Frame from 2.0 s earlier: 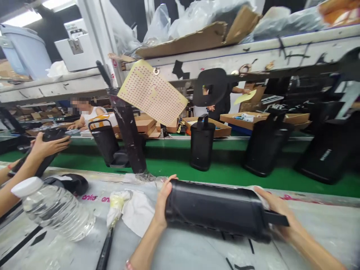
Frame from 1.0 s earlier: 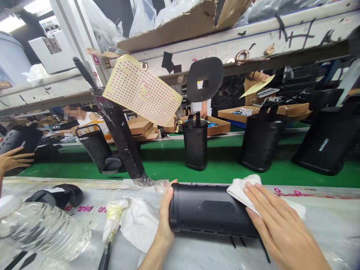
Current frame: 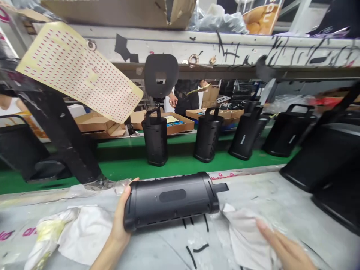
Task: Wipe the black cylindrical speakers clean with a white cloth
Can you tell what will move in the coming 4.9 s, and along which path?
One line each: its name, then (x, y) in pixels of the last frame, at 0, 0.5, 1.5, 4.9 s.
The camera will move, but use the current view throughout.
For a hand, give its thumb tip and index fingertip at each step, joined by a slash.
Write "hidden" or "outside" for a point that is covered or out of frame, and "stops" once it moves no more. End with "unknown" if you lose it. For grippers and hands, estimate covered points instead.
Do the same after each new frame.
black cylindrical speaker: (170, 200) (170, 197) (176, 196) (197, 202)
white wiping cloth: (247, 236) (201, 167) (220, 161) (229, 167)
left hand: (129, 184)/(137, 180) (127, 186)/(133, 181) (121, 186)/(134, 178) (143, 191)/(150, 182)
right hand: (269, 214)/(255, 224) (205, 176)/(194, 168) (225, 172)/(217, 179) (232, 169)/(228, 179)

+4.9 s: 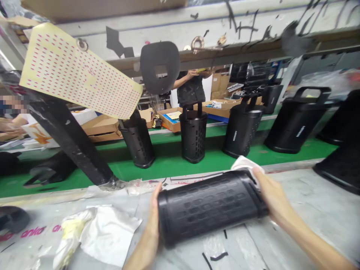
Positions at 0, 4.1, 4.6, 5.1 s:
black cylindrical speaker: (211, 205) (225, 211) stops
white wiping cloth: (246, 166) hidden outside (138, 250)

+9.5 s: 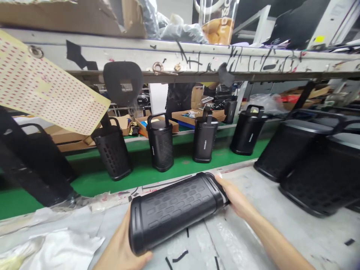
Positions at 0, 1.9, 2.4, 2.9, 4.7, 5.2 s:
black cylindrical speaker: (177, 211) (167, 235) hidden hidden (171, 263) (176, 268)
white wiping cloth: (218, 178) (222, 209) (138, 255) (179, 241) (231, 210) (255, 268)
right hand: (217, 170)/(216, 179) (227, 227)/(220, 200) outside/(114, 266) (169, 263)/(158, 231) (244, 220)/(235, 213) (227, 212)/(220, 221)

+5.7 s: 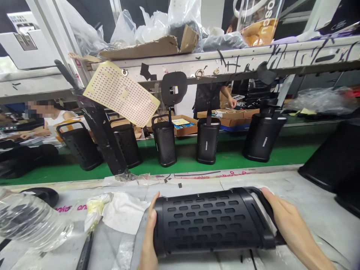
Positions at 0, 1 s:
black cylindrical speaker: (214, 221) (218, 210)
white wiping cloth: (265, 197) (274, 173)
left hand: (150, 207)/(155, 195) (172, 206)/(168, 191)
right hand: (260, 190)/(260, 206) (283, 163)/(294, 191)

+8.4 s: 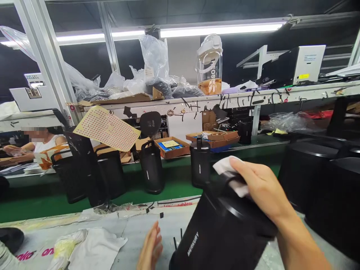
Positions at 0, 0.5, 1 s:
black cylindrical speaker: (222, 232) (194, 208) (175, 192)
white wiping cloth: (232, 173) (225, 182) (218, 192)

